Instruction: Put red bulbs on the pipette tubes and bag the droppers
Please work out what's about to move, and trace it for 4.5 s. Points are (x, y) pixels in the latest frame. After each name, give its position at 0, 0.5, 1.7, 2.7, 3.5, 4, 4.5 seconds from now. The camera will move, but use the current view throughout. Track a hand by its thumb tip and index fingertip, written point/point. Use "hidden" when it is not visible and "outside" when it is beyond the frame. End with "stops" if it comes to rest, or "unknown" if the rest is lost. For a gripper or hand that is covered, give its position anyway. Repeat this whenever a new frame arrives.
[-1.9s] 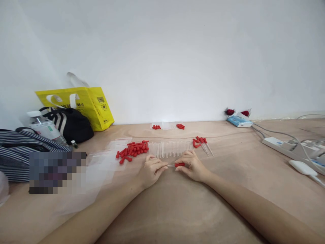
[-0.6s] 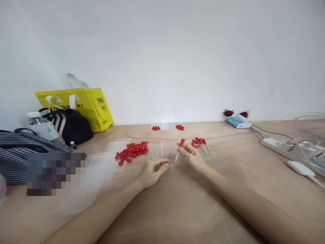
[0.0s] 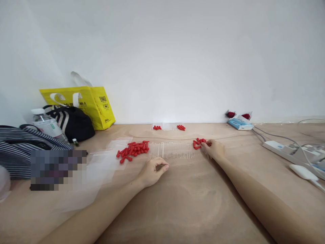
red rubber bulb: (198, 147) (198, 147) (182, 163) (180, 164) (178, 169) (180, 169) (179, 167)
clear glass pipette tube: hidden hidden (169, 155) (170, 166) stops
left hand: (168, 166)/(169, 169) (158, 157)/(156, 161) (167, 155)/(166, 157) (166, 166)/(167, 168) (167, 169)/(170, 173) stops
right hand: (203, 144)/(205, 145) (197, 148)/(196, 148) (183, 167)/(180, 161) (178, 166)/(175, 166) (175, 171)/(174, 173) (175, 171)/(174, 171) (174, 170)/(173, 169)

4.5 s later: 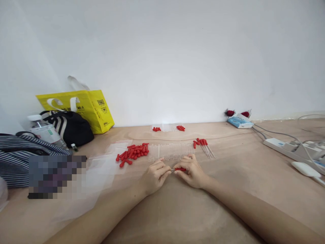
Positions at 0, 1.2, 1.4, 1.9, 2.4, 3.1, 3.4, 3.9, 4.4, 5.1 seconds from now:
red rubber bulb: (180, 169) (206, 139) (206, 140) hidden hidden (206, 142) stops
clear glass pipette tube: (172, 170) (211, 150) (211, 150) hidden hidden (210, 151) stops
red rubber bulb: (196, 142) (196, 142) (196, 142) (195, 142) (195, 143) (180, 165) (179, 169) (180, 167) (180, 168) (181, 173)
clear glass pipette tube: hidden hidden hidden hidden hidden (169, 162) (168, 170) (171, 168) (171, 168) (172, 173)
left hand: (170, 171)/(172, 174) (167, 168)/(168, 166) (166, 169)/(167, 167) (162, 166)/(162, 166) (162, 151)/(157, 150) (164, 164)/(164, 165) (164, 171)/(169, 171) (166, 168)/(168, 171) (168, 170)/(170, 171) (169, 173)/(172, 178)
right hand: (175, 172)/(174, 172) (205, 142)/(206, 141) (206, 141)/(207, 140) (197, 142)/(197, 144) (197, 142)/(197, 141) (187, 165)/(180, 163) (180, 171)/(177, 166) (180, 170)/(179, 171) (178, 172)/(177, 173) (177, 176)/(177, 177)

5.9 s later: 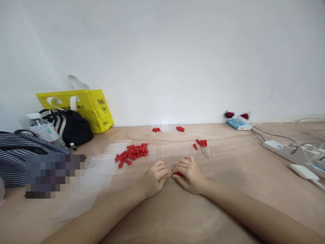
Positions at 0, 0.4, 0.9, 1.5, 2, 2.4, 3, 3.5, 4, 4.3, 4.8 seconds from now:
red rubber bulb: (178, 174) (179, 173) (180, 174) (180, 167) (201, 137) (196, 140) (194, 143) stops
clear glass pipette tube: (170, 174) (171, 173) (171, 174) (170, 169) (198, 151) stops
red rubber bulb: (196, 146) (196, 146) (196, 146) (196, 146) (196, 146) (196, 146) (195, 151) (194, 155) (192, 159) (191, 161) (191, 162)
clear glass pipette tube: hidden hidden hidden hidden hidden hidden hidden (159, 151) (160, 151) (160, 151) (160, 158)
left hand: (169, 174)/(173, 176) (169, 173)/(172, 174) (168, 172)/(169, 174) (167, 170)/(169, 172) (168, 172)/(169, 163) (166, 172)/(168, 170) (160, 165)/(159, 163) (163, 162)/(161, 144) (163, 162)/(161, 148) (165, 161)/(161, 147) (164, 172)/(162, 154)
right hand: (174, 175)/(174, 177) (174, 173)/(173, 174) (175, 175)/(176, 175) (176, 170)/(176, 167) (197, 139)/(198, 134) (195, 141)/(197, 141) (195, 146)/(194, 145) (195, 158)/(190, 153) (192, 162)/(190, 160) (191, 164)/(191, 163) (191, 165)/(191, 164)

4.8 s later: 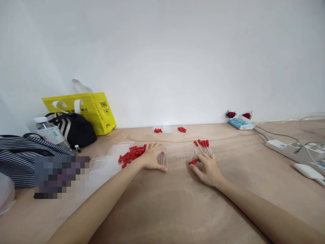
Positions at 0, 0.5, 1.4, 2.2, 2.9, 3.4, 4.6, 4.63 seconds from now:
red rubber bulb: (193, 162) (189, 169) (184, 173) (180, 177) (179, 176) (180, 175) (182, 176) (182, 176)
clear glass pipette tube: (162, 159) (159, 174) (164, 176) (172, 177) stops
left hand: (166, 172)/(165, 155) (163, 185)/(161, 174) (162, 178)/(159, 177) (172, 177)/(174, 180) (173, 177)/(175, 182) (173, 176)/(176, 179) (170, 176)/(172, 180) (170, 176)/(172, 180)
right hand: (194, 165)/(193, 164) (194, 172)/(192, 170) (184, 174)/(183, 174) (178, 179)/(179, 181) (176, 177)/(177, 179) (175, 177)/(177, 178) (177, 180)/(177, 179) (177, 179)/(177, 179)

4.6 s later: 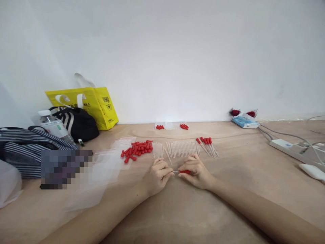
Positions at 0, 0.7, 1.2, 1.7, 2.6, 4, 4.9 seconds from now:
red rubber bulb: (185, 172) (186, 165) (200, 135) (201, 139) stops
clear glass pipette tube: (175, 172) (175, 169) (200, 148) hidden hidden hidden (207, 149)
left hand: (172, 172)/(174, 176) (173, 170)/(174, 172) (171, 167)/(172, 161) (165, 168)/(166, 169) (150, 146)/(149, 144) (149, 147)/(149, 147) (148, 148)/(146, 145)
right hand: (179, 175)/(179, 175) (183, 169)/(182, 166) (196, 140)/(196, 139) (201, 141)/(204, 143) (198, 148)/(202, 147) (207, 149)/(205, 148) (169, 159)/(175, 160)

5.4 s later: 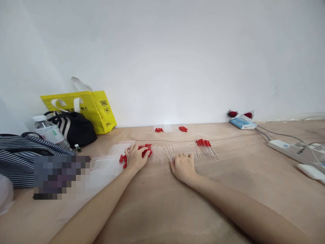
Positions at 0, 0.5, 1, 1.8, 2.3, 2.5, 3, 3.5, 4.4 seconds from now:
red rubber bulb: hidden (146, 152) (145, 152) (170, 179) (169, 171) (167, 170) (165, 169) (167, 174) (170, 176)
clear glass pipette tube: (168, 157) (169, 157) (171, 157) (180, 171) (181, 165) (180, 167) (177, 172) (177, 174) (178, 175)
left hand: (149, 151)/(149, 150) (152, 151)/(153, 150) (150, 150)/(152, 149) (171, 180)/(174, 179) (170, 174)/(170, 172) (170, 173)/(172, 170) (169, 171)/(171, 171) (172, 175)/(173, 176) (173, 177)/(174, 180)
right hand: (171, 160)/(176, 162) (175, 160)/(179, 163) (178, 160)/(181, 163) (185, 174)/(183, 168) (186, 166)/(185, 166) (186, 169)/(181, 166) (182, 178)/(179, 176) (183, 176)/(177, 176) (180, 176)/(179, 179)

